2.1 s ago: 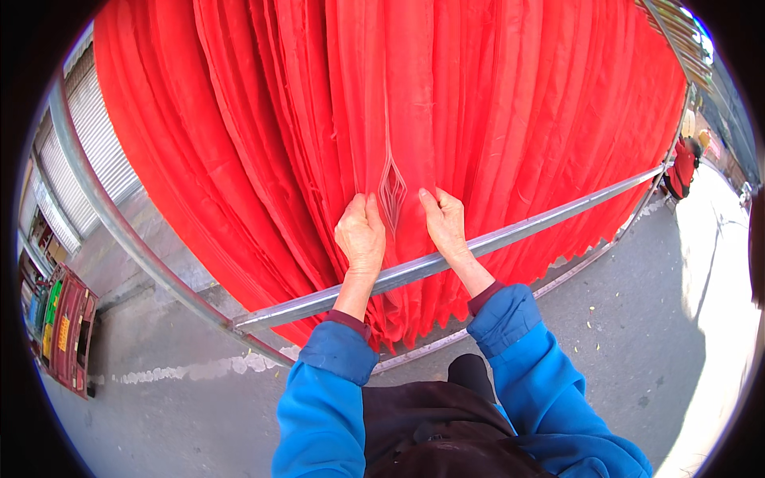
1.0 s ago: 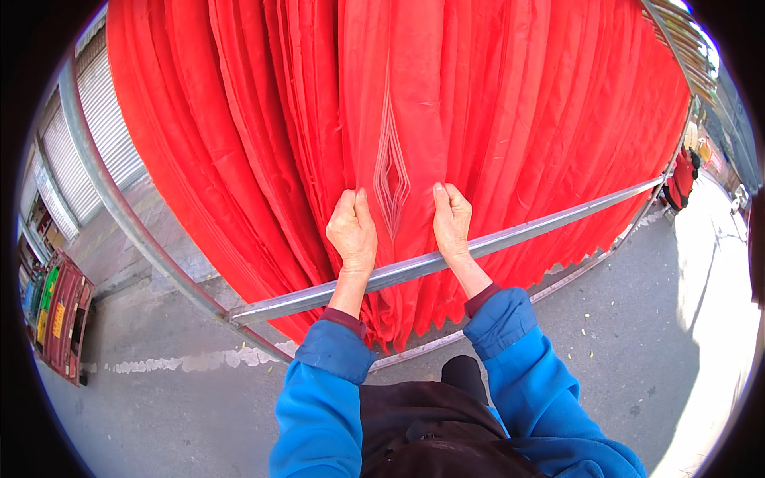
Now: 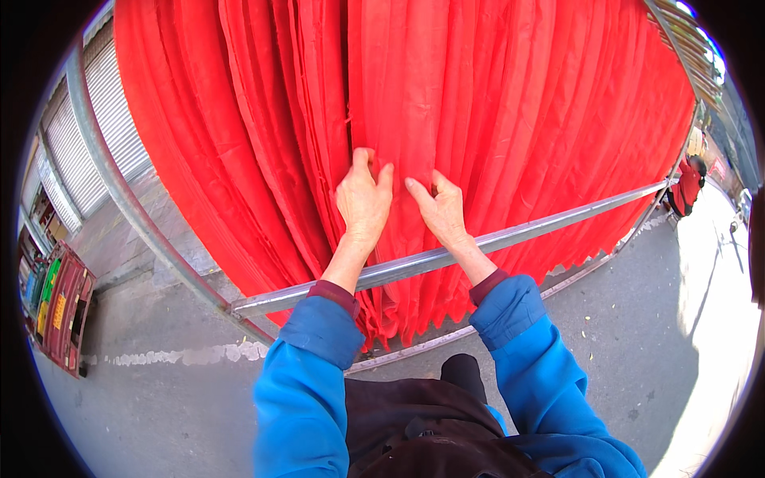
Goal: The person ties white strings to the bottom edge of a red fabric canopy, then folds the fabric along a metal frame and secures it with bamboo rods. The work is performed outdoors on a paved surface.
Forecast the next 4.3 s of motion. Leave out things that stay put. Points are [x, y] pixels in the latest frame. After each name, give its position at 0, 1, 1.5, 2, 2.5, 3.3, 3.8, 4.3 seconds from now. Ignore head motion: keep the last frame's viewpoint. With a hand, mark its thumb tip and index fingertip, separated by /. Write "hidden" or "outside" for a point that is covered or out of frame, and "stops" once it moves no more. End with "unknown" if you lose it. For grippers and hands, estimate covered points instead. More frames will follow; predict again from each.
red fabric sheet: [398, 167] [395, 198] [393, 196] [402, 181] [400, 170] [403, 172] [399, 167] [380, 126]
left hand: [387, 166]/[370, 161] [380, 227]/[369, 227] [380, 234]/[372, 236] [366, 233]/[368, 235] [419, 217]/[400, 202] [409, 203]/[392, 200] [385, 210]/[373, 207] [389, 232]/[380, 234]
right hand: [412, 180]/[418, 182] [407, 204]/[414, 216] [399, 211]/[410, 229] [424, 207]/[430, 222] [419, 213]/[421, 214] [419, 214]/[426, 221] [410, 227]/[419, 207] [397, 256]/[411, 259]

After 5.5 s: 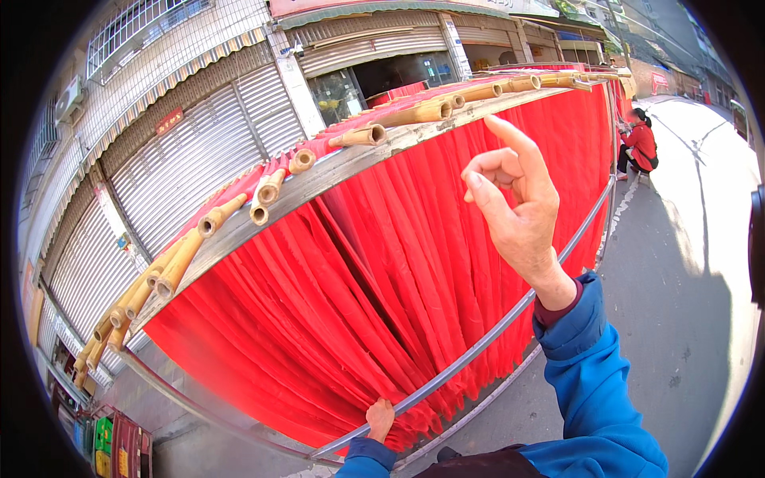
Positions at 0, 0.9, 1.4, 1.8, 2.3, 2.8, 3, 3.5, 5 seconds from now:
red fabric sheet: [353, 311] [357, 324] [367, 315] [360, 308] [404, 264] [414, 274] [417, 280] [392, 309] [392, 309]
long brownish bamboo rod: [359, 136] [412, 119] [425, 111] [422, 109] [432, 111] [425, 112] [421, 112] [430, 107] [430, 107]
pale yellow bamboo rod: [222, 214] [222, 214] [222, 214] [222, 214] [222, 214] [222, 214] [222, 214] [222, 214] [339, 137]
left hand: [387, 400]/[384, 406] [382, 404]/[380, 410] [386, 403]/[383, 409] [400, 390]/[396, 397] [401, 283]/[394, 279] [416, 313]/[416, 312] [436, 341]/[435, 339] [363, 318]/[349, 300] [292, 285]/[277, 237]
right hand: [475, 175]/[489, 120] [410, 126]/[406, 108] [443, 107]/[437, 93] [449, 111]/[444, 93] [426, 124]/[421, 107] [441, 113]/[435, 99] [445, 113]/[435, 96] [360, 164]/[336, 140] [330, 162]/[326, 141]

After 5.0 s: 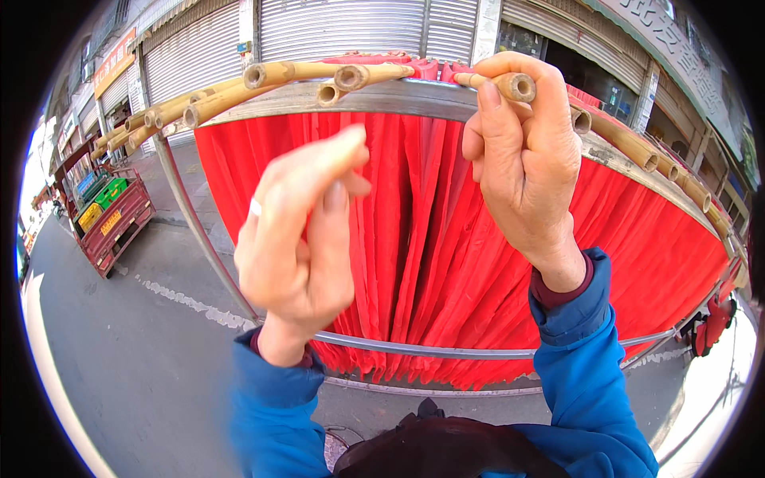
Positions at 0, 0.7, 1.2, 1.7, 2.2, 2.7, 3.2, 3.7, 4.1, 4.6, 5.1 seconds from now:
pale yellow bamboo rod: [500, 84] [484, 75] [437, 91] [336, 81] [355, 73] hidden hidden hidden hidden hidden hidden
long yellow bamboo rod: [373, 74] [373, 74] [373, 74] [373, 74] [235, 89] [238, 96] [287, 86] [334, 81] [317, 78] hidden hidden
short thin bamboo rod: [330, 92] [330, 92] [330, 92] [330, 92] [330, 92] [330, 92] [358, 71] hidden hidden hidden hidden
short pale bamboo rod: hidden hidden hidden hidden [240, 85] [240, 85] [240, 85] [241, 84] [250, 81] [261, 77] [276, 80]
yellow bamboo rod: hidden hidden hidden hidden hidden hidden [178, 111] [178, 111] [178, 111] [173, 118] [207, 99]
left hand: [335, 191]/[354, 131] [550, 458]/[604, 407] [296, 259]/[234, 202] [211, 174]/[163, 116] [209, 131]/[200, 104] [206, 124]/[192, 95] [256, 113]/[240, 73] [193, 120]/[187, 101] [210, 118]/[211, 95] [162, 138]/[160, 105] [186, 128]/[184, 92]
right hand: [474, 96]/[485, 72] [450, 101]/[468, 70] [453, 114]/[455, 84] [399, 126]/[388, 43] [382, 100]/[391, 86] [344, 112]/[303, 62] [337, 40]/[323, 35] [288, 102]/[271, 78] [251, 96]/[232, 77] [219, 93]/[224, 90] [211, 92]/[215, 84]

